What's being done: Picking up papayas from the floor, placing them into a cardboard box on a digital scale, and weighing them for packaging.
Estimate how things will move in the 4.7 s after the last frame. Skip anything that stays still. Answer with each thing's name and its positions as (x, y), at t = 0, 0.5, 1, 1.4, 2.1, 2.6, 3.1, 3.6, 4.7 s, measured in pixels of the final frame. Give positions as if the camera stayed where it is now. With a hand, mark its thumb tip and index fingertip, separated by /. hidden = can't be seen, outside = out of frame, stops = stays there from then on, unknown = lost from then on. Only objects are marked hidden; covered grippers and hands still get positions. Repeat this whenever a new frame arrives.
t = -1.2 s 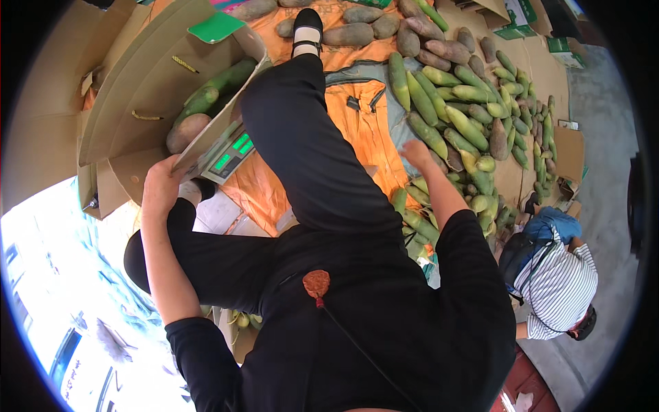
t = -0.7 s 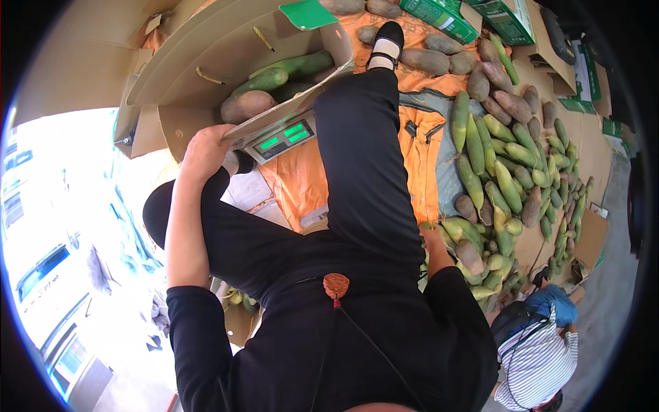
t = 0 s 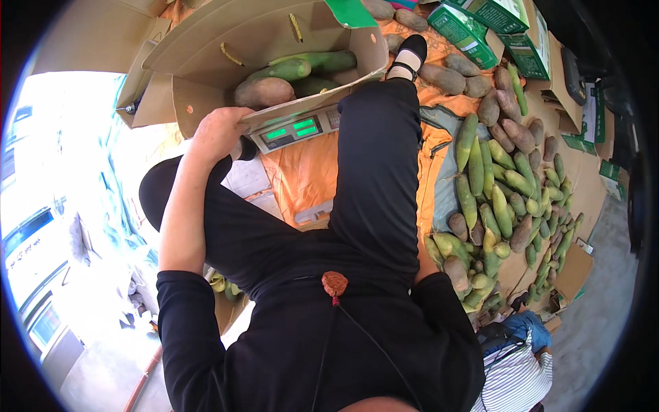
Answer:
green papaya: hidden (425, 200) (494, 112) (313, 19) (318, 57) stops
brownish papaya: hidden hidden hidden hidden hidden hidden (395, 206) (379, 205) (385, 32)
left hand: (244, 126)/(254, 115) (247, 130)/(254, 116) (244, 131)/(249, 111) (243, 131)/(245, 114) (251, 124)/(248, 108) (246, 110)/(242, 102) (230, 104)/(228, 98) (222, 97)/(220, 93) (228, 95)/(223, 90)
right hand: (400, 224)/(412, 221) (414, 207)/(425, 195) (497, 125)/(536, 94) (309, 40)/outside (438, 115)/(440, 102) (427, 180)/(429, 172) (408, 223)/(413, 218) (394, 201)/(395, 206) (391, 46)/outside

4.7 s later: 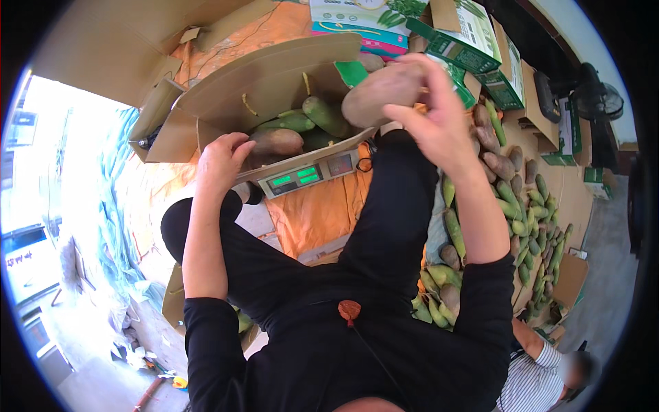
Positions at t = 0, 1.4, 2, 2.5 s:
open cardboard box with yellow handles: (276, 108) (286, 116) (287, 115) (222, 113)
green papaya: (325, 115) (325, 115) (325, 115) (251, 103)
brownish papaya: (383, 94) (323, 129) (323, 129) (270, 122)
left hand: (251, 143)/(245, 138) (196, 131)/(184, 130) (222, 142)/(223, 145) (164, 152)/(167, 157)
right hand: (391, 111)/(404, 64) (372, 94)/(370, 86) (375, 95)/(369, 90) (325, 62)/(317, 53)

